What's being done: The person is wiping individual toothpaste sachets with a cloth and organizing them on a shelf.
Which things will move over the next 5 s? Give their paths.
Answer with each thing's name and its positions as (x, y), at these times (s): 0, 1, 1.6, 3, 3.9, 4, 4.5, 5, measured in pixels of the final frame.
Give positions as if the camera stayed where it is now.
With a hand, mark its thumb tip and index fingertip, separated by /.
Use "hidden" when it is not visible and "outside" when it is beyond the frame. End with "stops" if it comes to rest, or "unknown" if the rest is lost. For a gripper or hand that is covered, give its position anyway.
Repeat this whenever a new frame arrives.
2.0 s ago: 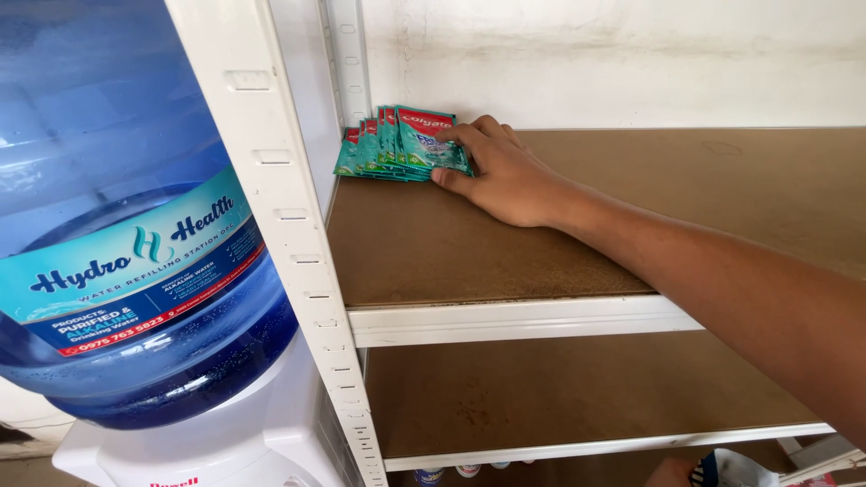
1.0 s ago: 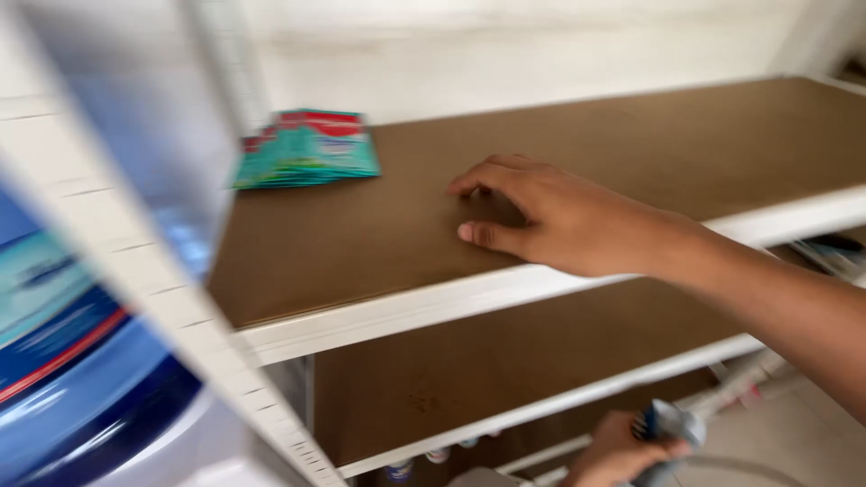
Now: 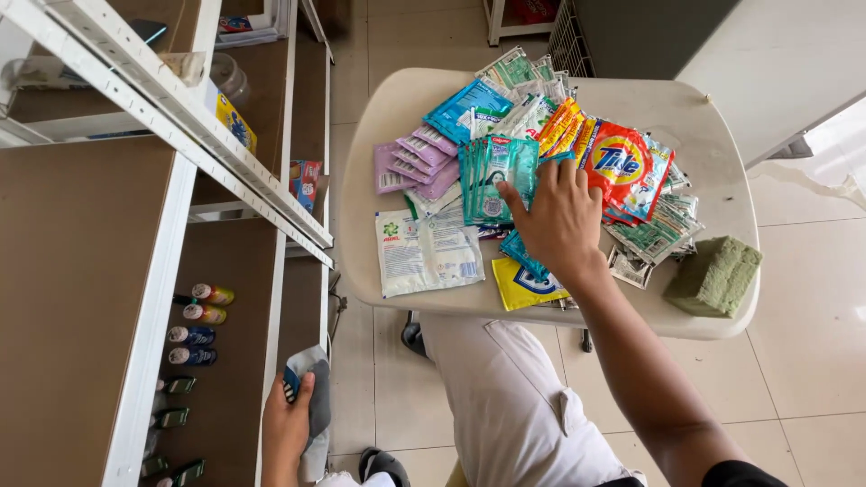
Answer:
grey and navy striped cloth: (310, 399) (323, 339) (311, 330) (310, 277) (324, 263) (329, 272) (310, 278) (311, 281)
teal Colgate toothpaste sachet: (507, 179) (561, 216) (371, 295) (381, 289) (392, 299) (394, 300) (378, 311) (374, 316)
left hand: (310, 375)/(306, 379) (329, 327)/(319, 337) (315, 323)/(304, 326) (340, 281)/(324, 279) (350, 274)/(339, 276) (356, 285)/(344, 285) (333, 288)/(330, 294) (326, 291)/(324, 297)
right hand: (500, 183)/(542, 179) (573, 231)/(603, 194) (367, 289)/(362, 267) (386, 305)/(350, 278) (402, 295)/(359, 275) (397, 295)/(356, 278) (388, 308)/(348, 291) (369, 309)/(334, 300)

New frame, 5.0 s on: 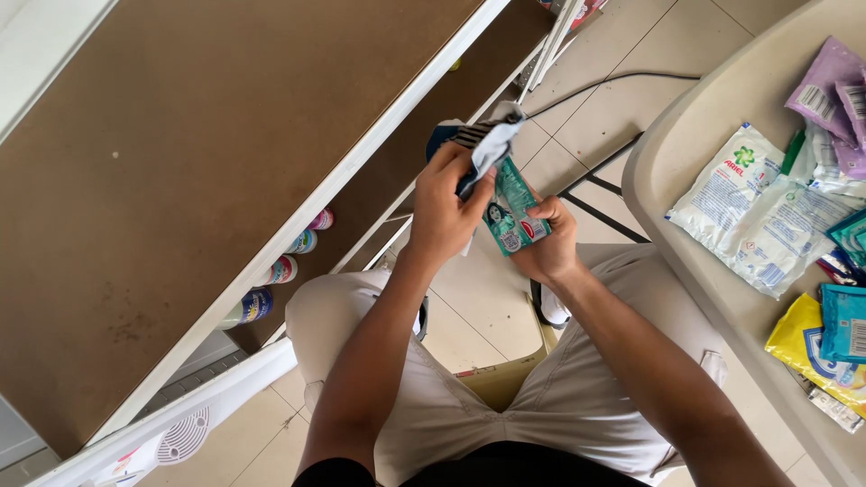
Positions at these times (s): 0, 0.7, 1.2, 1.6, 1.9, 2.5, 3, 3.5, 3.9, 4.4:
grey and navy striped cloth: (480, 145) (486, 151) (494, 163) (495, 154) (501, 154) (511, 167) (540, 189) (538, 189) (549, 195) (551, 192)
teal Colgate toothpaste sachet: (510, 207) (512, 213) (516, 219) (518, 214) (521, 213) (528, 221) (520, 148) (523, 149) (519, 152) (515, 149)
left hand: (495, 168)/(485, 171) (498, 177)/(492, 174) (504, 188)/(501, 177) (507, 192)/(505, 180) (511, 195)/(509, 184) (520, 206)/(521, 199) (537, 220)/(534, 216) (543, 223)/(534, 222) stops
right hand: (532, 209)/(492, 179) (534, 210)/(499, 184) (541, 211)/(513, 197) (548, 208)/(514, 194) (586, 171)/(506, 167) (606, 165)/(507, 181) (611, 154)/(521, 175) (610, 156)/(507, 146) (621, 150)/(521, 153) (607, 156)/(509, 150)

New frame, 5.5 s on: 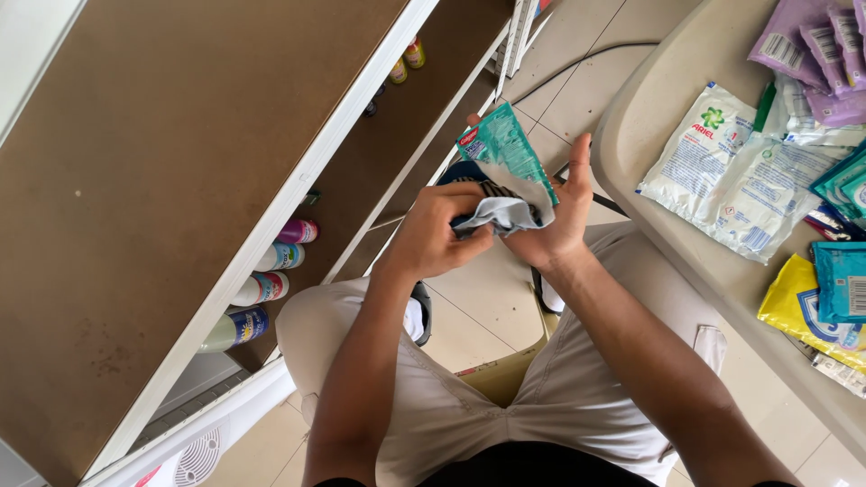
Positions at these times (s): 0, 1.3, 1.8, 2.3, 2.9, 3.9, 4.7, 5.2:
grey and navy striped cloth: (498, 202) (500, 166) (516, 191) (509, 202) (434, 159) (438, 153) (451, 157) (449, 151)
teal Colgate toothpaste sachet: (506, 152) (512, 217) (491, 143) (490, 147) (488, 198) (490, 198) (495, 205) (497, 203)
left hand: (494, 230)/(486, 234) (508, 204)/(506, 192) (519, 224)/(514, 213) (518, 225)/(507, 206) (456, 168)/(442, 169) (452, 170)/(437, 170) (460, 188)/(456, 172) (459, 184)/(455, 166)
right hand: (595, 127)/(485, 143) (579, 159)/(487, 155) (591, 146)/(484, 148) (578, 160)/(497, 167) (513, 209)/(479, 185) (525, 197)/(486, 179) stops

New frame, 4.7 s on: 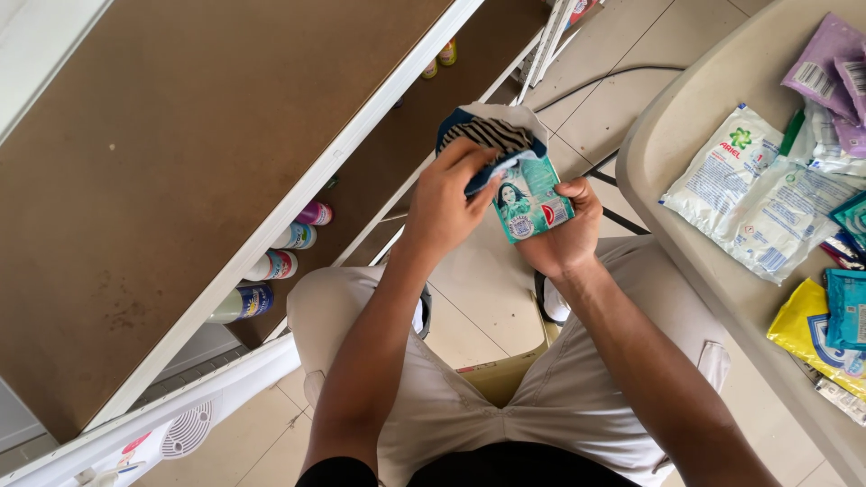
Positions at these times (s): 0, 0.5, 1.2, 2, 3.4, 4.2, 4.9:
grey and navy striped cloth: (492, 139) (492, 133) (535, 172) (543, 180) (525, 153) (496, 122) (489, 116)
teal Colgate toothpaste sachet: (528, 193) (530, 191) (552, 139) (519, 133) (532, 212) (516, 200) (515, 201)
left hand: (497, 171)/(496, 155) (498, 167)/(496, 149) (541, 206)/(537, 189) (552, 212)/(547, 195) (527, 176)/(523, 167) (504, 152)/(500, 143) (499, 148)/(493, 140)
right hand: (562, 189)/(523, 166) (564, 187)/(525, 165) (605, 147)/(559, 141) (615, 150)/(528, 139) (583, 164)/(516, 151) (541, 193)/(518, 188) (542, 189)/(511, 183)

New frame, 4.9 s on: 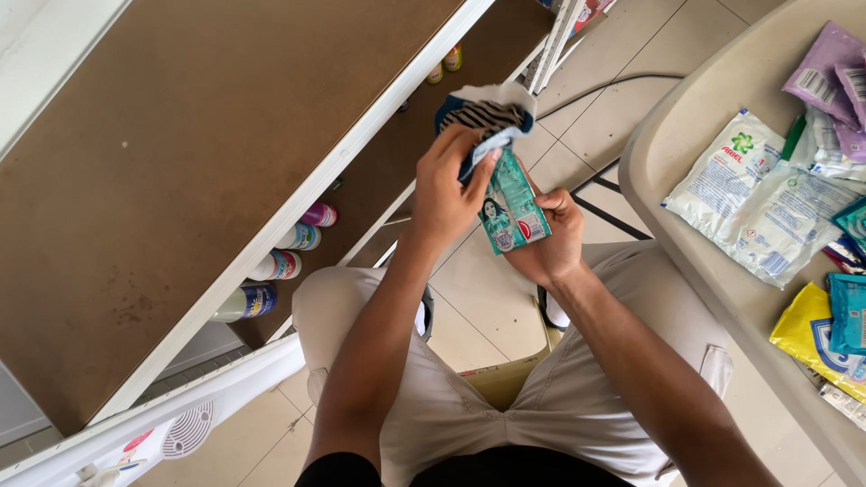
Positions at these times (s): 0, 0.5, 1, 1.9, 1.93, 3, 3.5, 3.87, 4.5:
grey and navy striped cloth: (487, 122) (550, 193) (475, 143) (496, 127) (492, 122) (541, 201) (490, 123) (460, 140) (464, 172)
teal Colgate toothpaste sachet: (511, 204) (526, 145) (516, 191) (514, 199) (513, 198) (529, 142) (518, 193) (520, 189) (487, 194)
left hand: (497, 153)/(491, 145) (559, 222)/(550, 206) (495, 151)/(484, 157) (511, 147)/(504, 147) (510, 147)/(501, 145) (551, 237)/(551, 225) (499, 155)/(496, 149) (463, 131)/(469, 139) (493, 159)/(484, 150)
right hand: (538, 193)/(508, 187) (602, 153)/(526, 143) (529, 185)/(510, 128) (545, 179)/(505, 150) (546, 176)/(503, 149) (620, 147)/(511, 131) (545, 197)/(517, 178) (554, 200)/(524, 173) (487, 201)/(487, 139)

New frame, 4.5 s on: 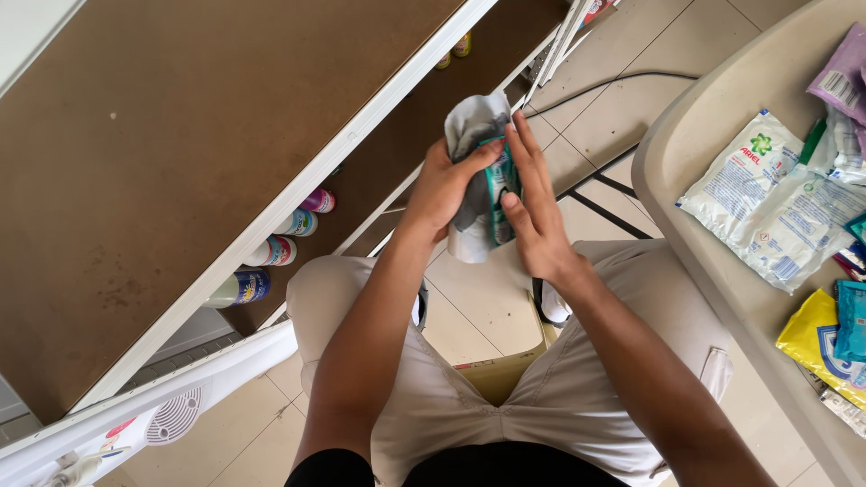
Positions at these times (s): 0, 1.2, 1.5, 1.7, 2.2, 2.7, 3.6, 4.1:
grey and navy striped cloth: (475, 162) (504, 129) (500, 127) (505, 134) (497, 125) (518, 140) (524, 145) (533, 154)
teal Colgate toothpaste sachet: (499, 187) (529, 192) (528, 187) (533, 191) (517, 203) (530, 203) (538, 200) (548, 201)
left hand: (507, 150)/(497, 141) (519, 155)/(507, 153) (517, 152)/(504, 149) (520, 161)/(506, 155) (514, 154)/(507, 144) (526, 168)/(522, 156) (540, 183)/(537, 170) (547, 191)/(545, 181)
right hand: (501, 194)/(504, 129) (558, 174)/(529, 178) (560, 176)/(532, 179) (564, 176)/(534, 179) (545, 184)/(517, 187) (565, 167)/(515, 168) (618, 142)/(530, 154) (628, 133)/(539, 133)

